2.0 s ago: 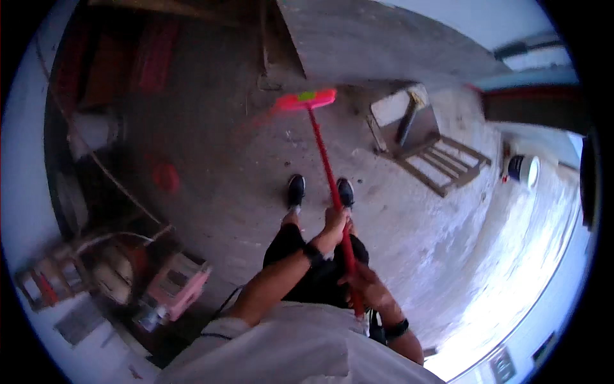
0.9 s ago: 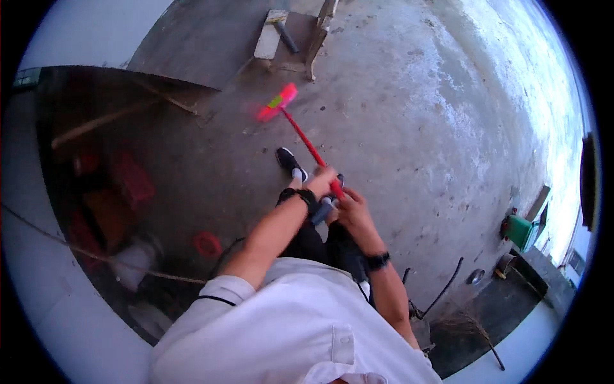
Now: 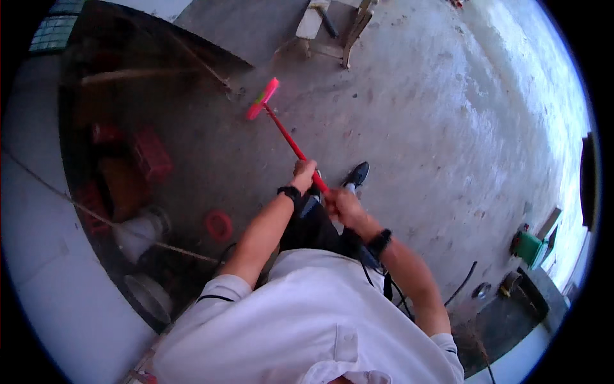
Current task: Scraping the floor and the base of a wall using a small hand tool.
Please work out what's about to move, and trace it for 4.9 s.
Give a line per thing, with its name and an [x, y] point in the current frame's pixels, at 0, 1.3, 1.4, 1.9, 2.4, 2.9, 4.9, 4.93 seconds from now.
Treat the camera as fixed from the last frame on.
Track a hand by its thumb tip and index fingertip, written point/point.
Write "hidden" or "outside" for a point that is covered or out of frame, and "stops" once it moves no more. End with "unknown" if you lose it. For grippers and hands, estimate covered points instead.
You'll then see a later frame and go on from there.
pink broom with red handle: [291, 141] [374, 187] [416, 197] [399, 135] [435, 109] [444, 99] [379, 44] [365, 43]
small wooden chair: [336, 27] [336, 27] [336, 27] [336, 27] [336, 27] [351, 15] [280, 97] [282, 97]
hand scraper with gray handle: [326, 20] [326, 20] [326, 20] [326, 20] [326, 20] [326, 20] [260, 98] [260, 97]
left hand: [312, 165]/[314, 167] [389, 227]/[387, 226] [421, 236]/[418, 238] [415, 176]/[413, 177] [435, 142]/[433, 152] [362, 23]/[368, 29] [312, 135]/[316, 145] [312, 136]/[315, 145]
right hand: [327, 194]/[325, 195] [394, 260]/[393, 248] [411, 267]/[412, 256] [431, 223]/[428, 213] [455, 172]/[455, 165] [455, 152]/[454, 148] [447, 69]/[451, 72] [437, 66]/[440, 69]

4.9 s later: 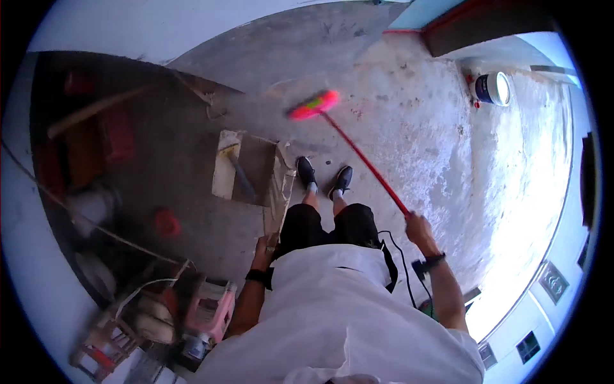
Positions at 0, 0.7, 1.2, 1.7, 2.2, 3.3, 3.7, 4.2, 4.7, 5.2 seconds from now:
pink broom with red handle: [363, 156] [423, 183] [370, 175] [407, 167] [380, 140] [371, 140] [373, 146] [378, 145] [379, 146] [347, 135]
hand scraper with gray handle: [240, 172] [237, 165] [245, 165] [236, 169] [242, 171] [313, 131] [313, 136] [311, 130] [311, 117] [315, 164]
left hand: [276, 238]/[276, 242] [270, 240]/[269, 240] [270, 240]/[271, 238] [257, 236]/[259, 235] [242, 214]/[240, 216] [316, 140]/[312, 144] [320, 147]/[314, 147] [315, 141]/[309, 140] [311, 125]/[309, 129] [320, 165]/[322, 169]
right hand: [409, 219]/[411, 219] [435, 249]/[435, 250] [408, 236]/[411, 236] [428, 229]/[426, 238] [416, 210]/[416, 217] [405, 205]/[407, 203] [402, 209]/[405, 210] [405, 212]/[407, 214] [404, 213]/[406, 215] [394, 170]/[395, 169]

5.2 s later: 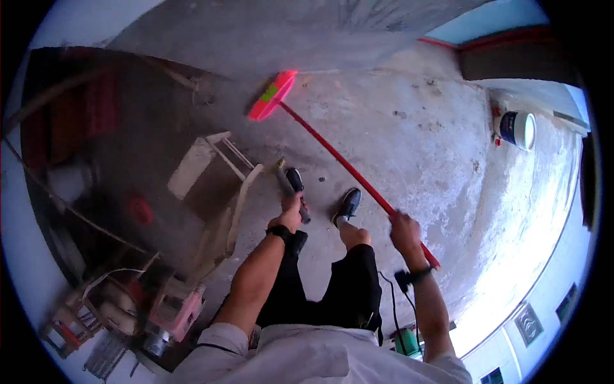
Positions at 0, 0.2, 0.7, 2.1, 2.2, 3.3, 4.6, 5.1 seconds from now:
pink broom with red handle: [342, 160] [348, 163] [394, 232] [344, 149] [359, 150] [467, 234] [477, 213] [464, 188]
small wooden chair: [217, 197] [217, 197] [217, 197] [220, 192] [221, 189] [247, 135] [293, 125] [293, 125]
hand scraper with gray handle: [292, 190] [298, 198] [226, 208] [187, 268] [188, 264] [127, 182] [304, 130] hidden
left hand: [299, 192]/[301, 198] [310, 210]/[312, 214] [244, 234]/[244, 239] [192, 255]/[196, 250] [190, 253]/[197, 248] [154, 173]/[150, 164] [311, 142]/[303, 147] [298, 144]/[297, 131]
right hand: [395, 222]/[397, 220] [396, 223]/[398, 220] [418, 312]/[420, 311] [391, 191]/[394, 188] [398, 191]/[401, 189] [463, 274]/[462, 272] [478, 264]/[477, 270] [455, 261]/[457, 251]

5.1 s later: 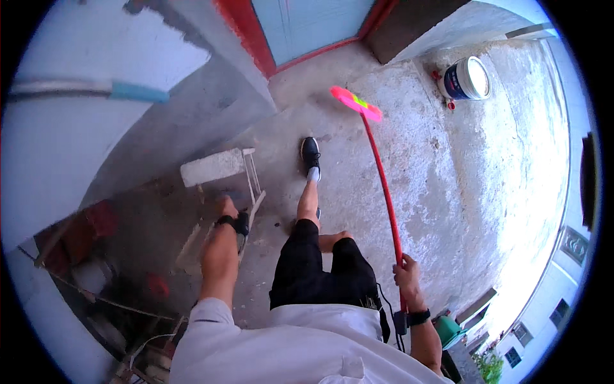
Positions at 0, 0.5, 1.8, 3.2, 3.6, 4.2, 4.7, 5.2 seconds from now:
pink broom with red handle: [387, 192] [341, 130] [426, 72] [419, 101] [448, 149] [441, 159] [493, 205] [458, 117]
left hand: [232, 208]/[228, 198] [353, 150]/[349, 154] [427, 106]/[428, 106] [408, 132]/[405, 129] [428, 180]/[425, 175] [424, 187]/[422, 186] [474, 227]/[472, 224] [436, 140]/[434, 138]
right hand: [395, 267]/[398, 255] [375, 217]/[372, 190] [487, 123]/[482, 122] [458, 162]/[456, 164] [482, 198]/[481, 200] [480, 213]/[481, 216] [498, 241]/[501, 244] [496, 165]/[494, 167]

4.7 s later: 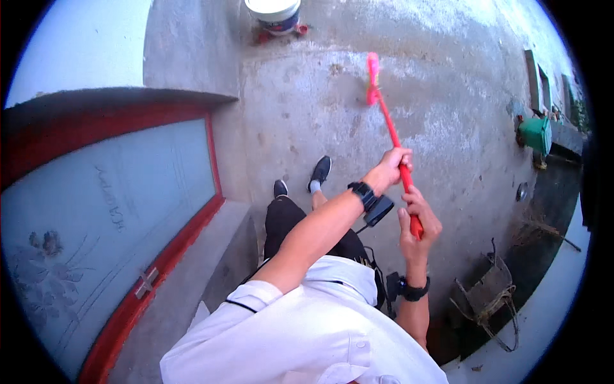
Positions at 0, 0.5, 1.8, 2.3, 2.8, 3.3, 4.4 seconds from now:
pink broom with red handle: [393, 134] [285, 113] [331, 33] [321, 37] [389, 32] [371, 36] [364, 16]
left hand: [410, 150]/[404, 153] [311, 120]/[310, 118] [356, 53]/[354, 56] [347, 59]/[339, 64] [414, 64]/[412, 65] [389, 64]/[389, 65] [393, 38]/[391, 42]
right hand: [404, 209]/[408, 211] [342, 123]/[342, 127] [393, 37]/[392, 39] [394, 42]/[392, 43] [451, 59]/[447, 60] [432, 53]/[428, 52] [441, 18]/[442, 22]

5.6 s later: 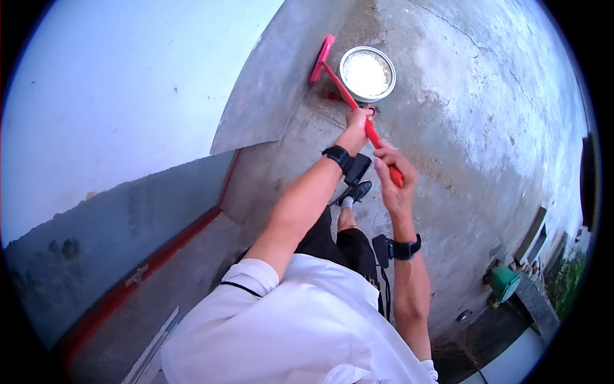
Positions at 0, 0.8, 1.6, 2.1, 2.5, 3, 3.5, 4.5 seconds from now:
pink broom with red handle: [351, 103] [332, 106] [338, 52] outside [362, 15] outside outside [431, 19]
left hand: [373, 114]/[368, 115] [347, 102]/[348, 103] [351, 53]/[353, 53] outside [369, 19]/[372, 19] outside outside [437, 31]/[437, 33]
right hand: [381, 162]/[383, 166] [389, 74]/[387, 80] outside/[387, 2] outside outside outside outside [484, 24]/[489, 28]

